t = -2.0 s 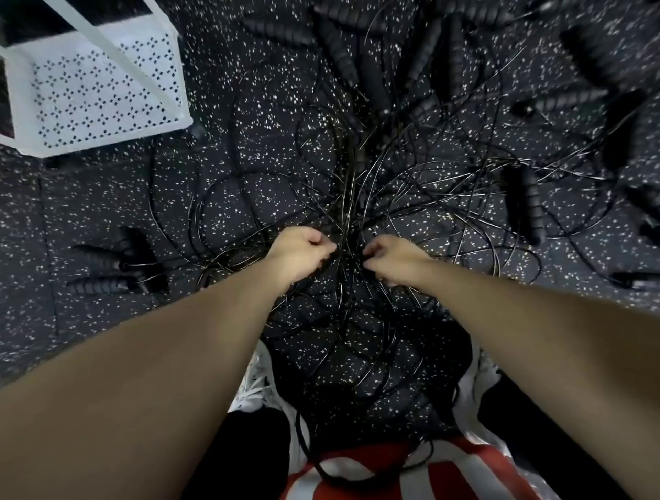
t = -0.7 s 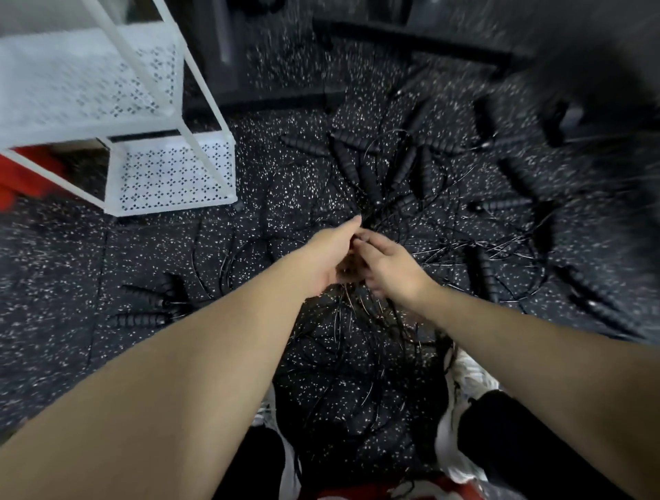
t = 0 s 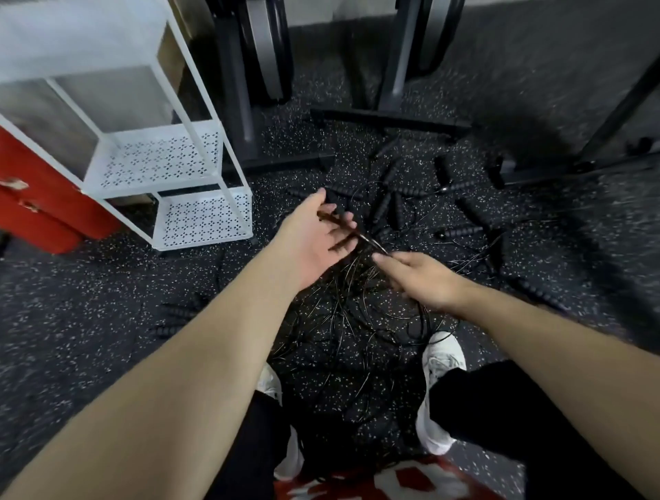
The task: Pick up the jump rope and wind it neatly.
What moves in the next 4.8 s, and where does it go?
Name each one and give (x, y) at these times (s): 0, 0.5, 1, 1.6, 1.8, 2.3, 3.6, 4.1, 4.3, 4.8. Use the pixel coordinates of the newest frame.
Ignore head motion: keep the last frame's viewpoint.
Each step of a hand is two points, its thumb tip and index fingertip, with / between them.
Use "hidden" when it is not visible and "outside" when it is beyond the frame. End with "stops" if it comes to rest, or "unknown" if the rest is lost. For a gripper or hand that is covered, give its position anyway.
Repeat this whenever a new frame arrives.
black jump rope with foam handles: (366, 240) (410, 285) (370, 256) (361, 212) (383, 235) (362, 219) (370, 243) (377, 253) (368, 244) (392, 226)
left hand: (328, 195)/(344, 210) (406, 301)/(412, 267) (363, 213)/(376, 233) (348, 199)/(366, 189) (390, 252)/(400, 254) (343, 192)/(355, 202) (362, 195)/(373, 206) (300, 149)/(332, 165) (339, 151)/(360, 182) (412, 243)/(402, 221)
right hand: (372, 255)/(392, 279) (404, 190)/(421, 227) (380, 216)/(360, 226) (366, 166)/(378, 194) (384, 144)/(398, 170) (378, 192)/(351, 204) (368, 167)/(347, 213) (357, 205)/(364, 229) (366, 168)/(374, 196) (422, 153)/(412, 167)

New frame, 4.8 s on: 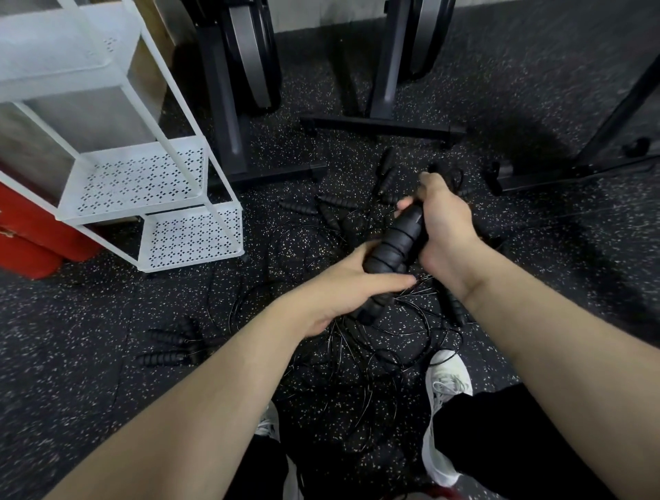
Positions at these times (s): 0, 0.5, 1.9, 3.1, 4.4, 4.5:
black jump rope with foam handles: (392, 258) (382, 238) (301, 191) (308, 200) (389, 299) (390, 306)
left hand: (415, 281)/(402, 252) (388, 269)/(369, 222) (310, 186)/(318, 205) (327, 216)/(331, 224) (350, 334)/(361, 285) (351, 337)/(354, 293)
right hand: (421, 177)/(412, 193) (381, 201)/(381, 204) (376, 188)/(370, 186) (363, 245)/(349, 255) (365, 264)/(375, 261) (354, 265)/(365, 262)

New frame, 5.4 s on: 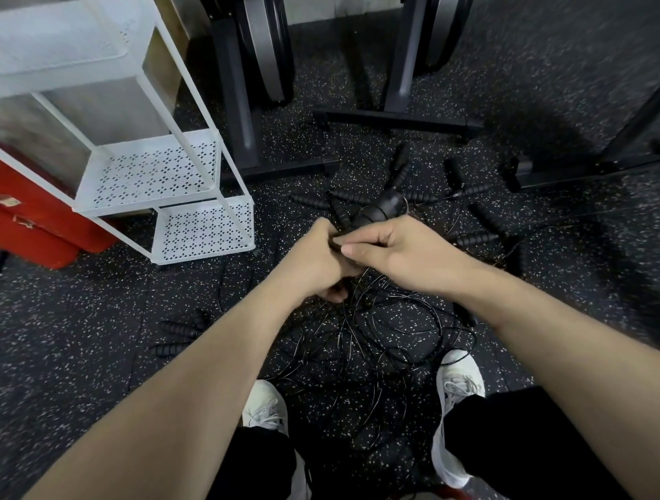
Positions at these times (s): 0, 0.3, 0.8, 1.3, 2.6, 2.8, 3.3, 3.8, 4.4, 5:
black jump rope with foam handles: (369, 219) (338, 204) (364, 192) (375, 183) (319, 155) (358, 175) (384, 259) (380, 297) (356, 239) (348, 202)
left hand: (362, 265)/(348, 245) (367, 243)/(344, 214) (368, 246)/(356, 194) (355, 185)/(360, 198) (297, 173)/(330, 191) (327, 189)/(362, 215) (365, 241)/(352, 252) (372, 281)/(374, 254) (362, 236)/(358, 218) (323, 191)/(324, 194)
right hand: (344, 248)/(327, 244) (346, 236)/(344, 228) (358, 231)/(361, 244) (358, 205)/(367, 226) (362, 229)/(363, 257) (363, 232)/(372, 253) (401, 243)/(395, 261) (370, 259)/(377, 266) (369, 210)/(378, 246) (354, 220)/(357, 246)

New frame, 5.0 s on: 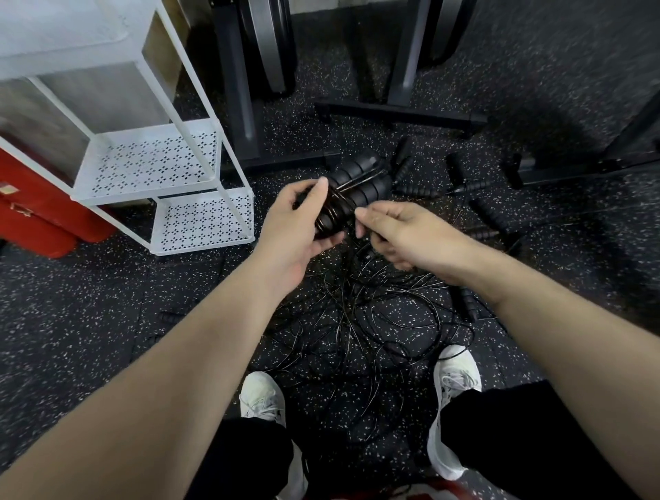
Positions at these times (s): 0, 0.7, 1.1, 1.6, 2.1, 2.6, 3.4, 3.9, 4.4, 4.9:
black jump rope with foam handles: (351, 194) (316, 171) (312, 168) (370, 213) (387, 276) (356, 243) (338, 189) (347, 183) (317, 174) (361, 255)
left hand: (325, 182)/(326, 186) (296, 171)/(312, 189) (295, 171)/(320, 192) (347, 201)/(352, 221) (371, 259)/(369, 251) (354, 247)/(346, 218) (319, 186)/(322, 178) (318, 158)/(341, 181) (302, 162)/(312, 186) (349, 243)/(357, 234)
right hand: (357, 211)/(359, 238) (351, 215)/(348, 247) (355, 224)/(378, 249) (371, 229)/(393, 234) (382, 238)/(384, 237) (363, 225)/(362, 227) (359, 211)/(353, 237) (356, 222)/(366, 249) (373, 227)/(360, 247) (374, 241)/(398, 241)

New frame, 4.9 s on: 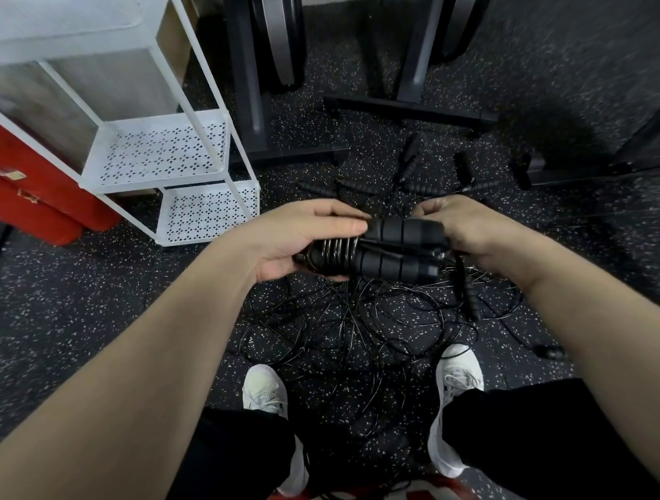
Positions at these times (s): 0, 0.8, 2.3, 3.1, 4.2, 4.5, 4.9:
black jump rope with foam handles: (373, 250) (360, 231) (342, 184) (364, 227) (365, 261) (358, 233) (339, 217)
left hand: (364, 237)/(370, 229) (369, 227)/(368, 213) (341, 165)/(358, 186) (364, 221)/(373, 220) (373, 275)/(369, 254) (365, 245)/(360, 222) (346, 216)/(339, 208)
right hand: (387, 237)/(411, 237) (387, 195)/(371, 219) (387, 198)/(391, 240) (396, 230)/(417, 231) (356, 243)/(376, 248) (368, 207)/(383, 215) (379, 194)/(375, 224)

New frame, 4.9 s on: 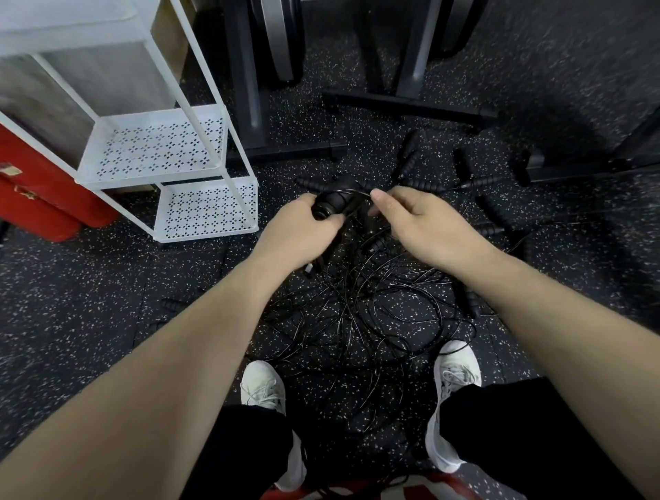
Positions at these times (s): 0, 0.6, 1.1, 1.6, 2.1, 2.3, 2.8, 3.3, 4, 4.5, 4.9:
black jump rope with foam handles: (335, 211) (336, 206) (341, 197) (308, 176) (343, 223) (353, 256) (356, 293) (359, 264) (343, 236) (344, 232) (356, 223)
left hand: (343, 211)/(336, 203) (341, 189)/(352, 200) (349, 159)/(365, 189) (307, 146)/(346, 168) (349, 200)/(357, 221) (368, 246)/(368, 242) (372, 306)/(370, 265) (370, 287)/(353, 256) (360, 231)/(351, 222) (367, 213)/(358, 215) (359, 163)/(389, 228)
right hand: (375, 188)/(372, 219) (376, 199)/(388, 231) (382, 193)/(380, 225) (394, 200)/(376, 217) (383, 226)/(391, 244) (397, 247)/(415, 262) (371, 264)/(376, 263) (364, 241)/(360, 242) (364, 228)/(362, 231) (375, 195)/(385, 213) (374, 187)/(403, 197)

